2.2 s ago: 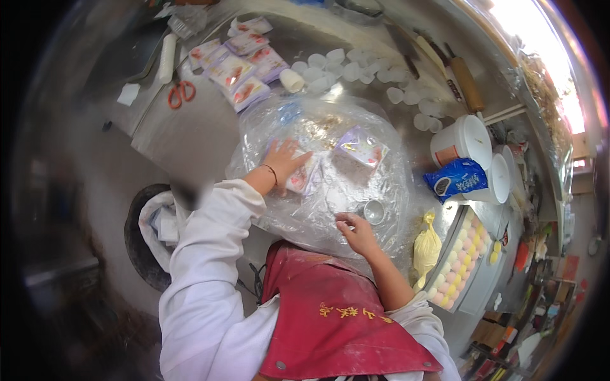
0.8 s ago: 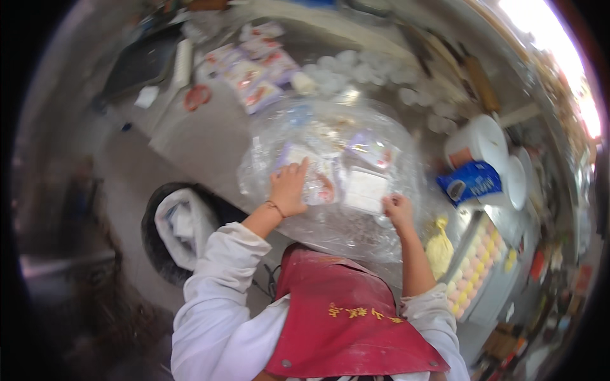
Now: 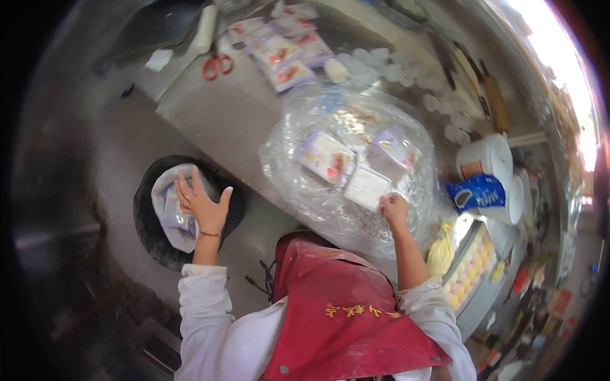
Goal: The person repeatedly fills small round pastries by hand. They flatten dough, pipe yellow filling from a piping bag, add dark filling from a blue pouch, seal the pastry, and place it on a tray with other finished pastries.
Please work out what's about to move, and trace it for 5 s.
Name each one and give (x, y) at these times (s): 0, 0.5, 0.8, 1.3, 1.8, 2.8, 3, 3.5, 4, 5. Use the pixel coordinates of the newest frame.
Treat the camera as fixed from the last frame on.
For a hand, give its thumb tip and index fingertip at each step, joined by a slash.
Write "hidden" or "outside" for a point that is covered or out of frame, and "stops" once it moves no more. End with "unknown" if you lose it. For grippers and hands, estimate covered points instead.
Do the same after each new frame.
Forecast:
square tray of white dough sheets: (367, 189) (354, 186) (354, 187) (361, 185) stops
white dough sheet pastry: hidden hidden (364, 185) (374, 168) (359, 171) (385, 200) (376, 184) (378, 199) (384, 237) (383, 228)
left hand: (229, 190)/(196, 168) (349, 180)/(353, 171) (352, 182)/(357, 176) (359, 166)/(363, 154) (343, 151)/(333, 149) (381, 189)/(379, 186) (369, 174)/(360, 158) (370, 180)/(369, 187) (376, 225)/(377, 217) (361, 236)/(373, 212)
right hand: (381, 197)/(383, 200) (374, 206)/(378, 201) (376, 209)/(381, 199) (366, 179)/(364, 172) (361, 165)/(347, 167) (365, 197)/(367, 180) (377, 177)/(359, 177) (385, 189)/(373, 191) (390, 232)/(390, 227) (384, 246)/(393, 224)

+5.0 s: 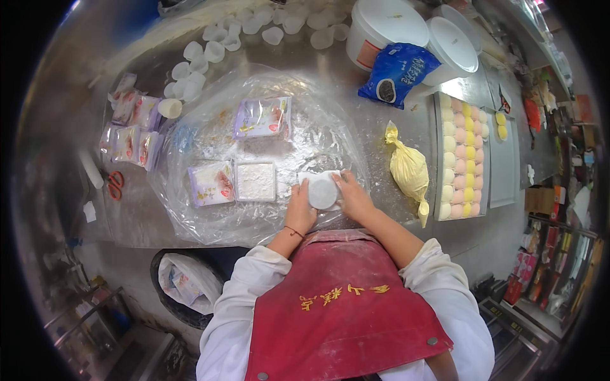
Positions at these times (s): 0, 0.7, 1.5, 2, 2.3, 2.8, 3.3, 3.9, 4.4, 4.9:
yellow piping bag: (409, 170) (409, 170) (403, 170) (406, 168) (381, 173) (339, 162) (335, 169) (341, 167) (342, 161) (346, 158)
left hand: (314, 207)/(306, 179) (316, 202)/(308, 177) (391, 165)/(383, 156) (384, 117)/(391, 137) (341, 104)/(340, 144) (329, 122)/(328, 152) (331, 138)/(331, 158) (331, 133)/(328, 158) (335, 135)/(332, 156) (335, 136)/(333, 155)
right hand: (342, 200)/(334, 175) (315, 199)/(314, 196) (401, 197)/(415, 174) (392, 205)/(401, 168) (350, 212)/(358, 154) (312, 186)/(308, 155) (312, 177)/(317, 141) (310, 165)/(318, 134) (315, 157)/(322, 136) (322, 161)/(326, 149)

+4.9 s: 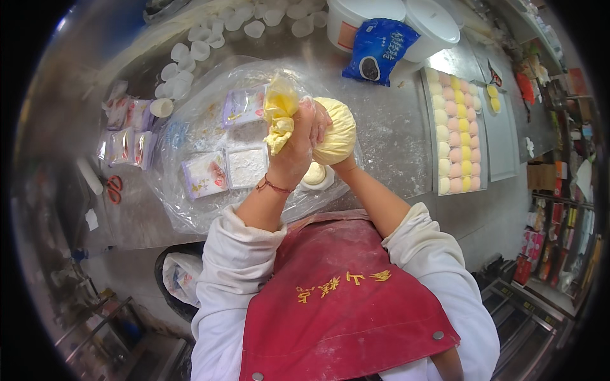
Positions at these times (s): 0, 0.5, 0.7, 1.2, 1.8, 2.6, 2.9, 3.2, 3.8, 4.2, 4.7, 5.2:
yellow piping bag: (330, 130) (340, 126) (378, 145) (390, 144) (399, 140) stops
blue cookie crumb pouch: (378, 50) (378, 50) (378, 50) (378, 53) (459, 59) (378, 166) (374, 168) (378, 164) (395, 106) (364, 54) (357, 48) (357, 48)
left hand: (311, 103)/(311, 122) (321, 77)/(321, 104) (384, 107)/(381, 111) (365, 35)/(362, 24) (437, 46)/(437, 41) (346, 189)/(347, 174) (344, 191)/(345, 177) (343, 191)/(344, 177) (381, 139)/(371, 99) (346, 60)/(325, 39) (296, 174)/(299, 164) (303, 181)/(297, 174)
right hand: (312, 143)/(314, 131) (337, 147)/(336, 136) (375, 175)/(373, 164) (405, 167)/(420, 149) (394, 115)/(375, 104) (402, 175)/(413, 165) (398, 175)/(411, 162) (401, 173)/(413, 161) (402, 125)/(375, 117) (371, 85)/(354, 87) (328, 184)/(328, 183) (323, 173)/(325, 170)

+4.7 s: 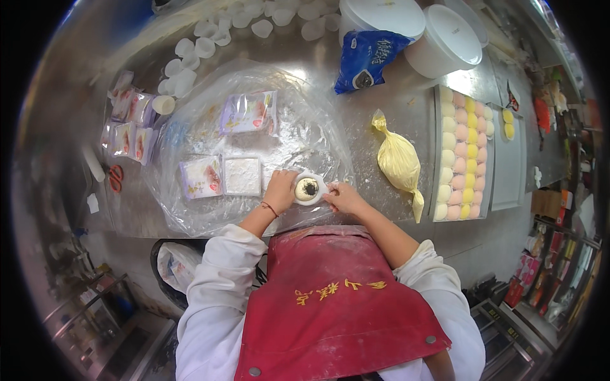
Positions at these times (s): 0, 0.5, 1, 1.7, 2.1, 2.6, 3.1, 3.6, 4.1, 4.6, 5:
translucent fluted cup liner: hidden hidden hidden hidden hidden hidden hidden (178, 87) (176, 87) (228, 95) (312, 210)
left hand: (293, 183)/(296, 172) (299, 189)/(294, 182) (300, 189)/(298, 183) (298, 179)/(296, 175) (297, 179)/(300, 174) (295, 186)/(304, 185) (301, 188)/(305, 186) (304, 192)/(301, 191) (183, 96)/(169, 93) (231, 117)/(231, 106) (304, 204)/(307, 211)
right hand: (323, 195)/(324, 194) (319, 185)/(322, 182) (310, 187)/(311, 185) (316, 177)/(319, 174) (311, 180)/(311, 177) (325, 198)/(322, 184) (311, 185)/(313, 184) (297, 184)/(295, 168) (295, 194)/(292, 169) (305, 159)/(307, 145) (318, 198)/(319, 200)

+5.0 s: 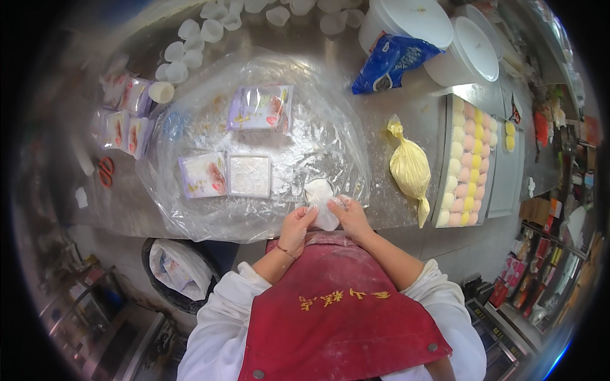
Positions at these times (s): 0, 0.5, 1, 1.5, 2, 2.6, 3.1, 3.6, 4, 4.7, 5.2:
white dough sheet pastry: (318, 191) (318, 191) (300, 199) (280, 208) (256, 219) (397, 201) (499, 177) (492, 163) (490, 153) (500, 156) hidden
small round metal mold: (318, 191) (318, 192) (323, 190) (306, 211) (308, 190) (310, 186) (310, 186) (310, 186) (310, 186) (310, 186) (315, 178)
translucent fluted cup liner: (325, 215) (318, 192) (323, 187) (298, 220) (256, 222) (398, 203) (499, 176) (493, 163) (489, 154) (500, 157) hidden
left hand: (313, 207)/(316, 214) (304, 178)/(298, 182) (321, 184)/(319, 174) (296, 190)/(310, 174) (248, 190)/(267, 172) (377, 163)/(395, 164) (494, 156)/(493, 166) (487, 144)/(479, 152) (496, 135)/(488, 141) (228, 179)/(221, 173) (250, 169)/(243, 159)
right hand: (328, 201)/(327, 202) (326, 177)/(333, 181) (324, 181)/(326, 182) (304, 225)/(312, 194) (315, 186)/(316, 175) (388, 193)/(384, 187) (489, 184)/(487, 180) (479, 170)/(478, 166) (476, 159)/(474, 156) (446, 175)/(446, 168) (320, 195)/(318, 184)

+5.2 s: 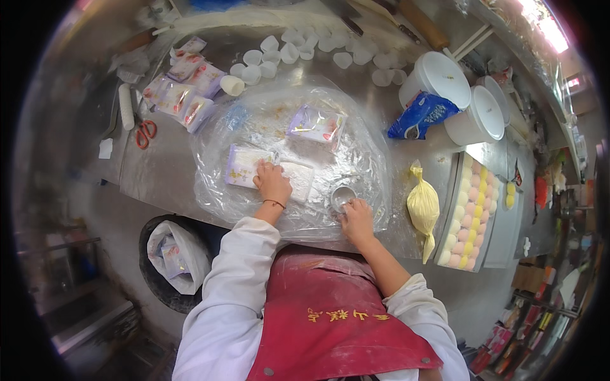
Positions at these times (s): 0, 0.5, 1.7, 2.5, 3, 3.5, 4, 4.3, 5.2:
white dough sheet: hidden (306, 165) (293, 174) (322, 181) (311, 172) (330, 190) (348, 208) (343, 203) (348, 196)
left hand: (286, 180)/(282, 169) (299, 170)/(306, 153) (279, 157)/(288, 155) (321, 177)/(319, 172) (293, 158)/(300, 151) (310, 168)/(315, 170) (335, 213)/(338, 194) (327, 215)/(329, 185) (342, 214)/(341, 190)
right hand: (343, 217)/(344, 206) (321, 189)/(328, 160) (300, 163)/(291, 170) (307, 187)/(306, 167) (320, 164)/(305, 170) (349, 176)/(345, 186) (357, 210)/(359, 196) (351, 221)/(362, 190) (339, 203)/(340, 208)

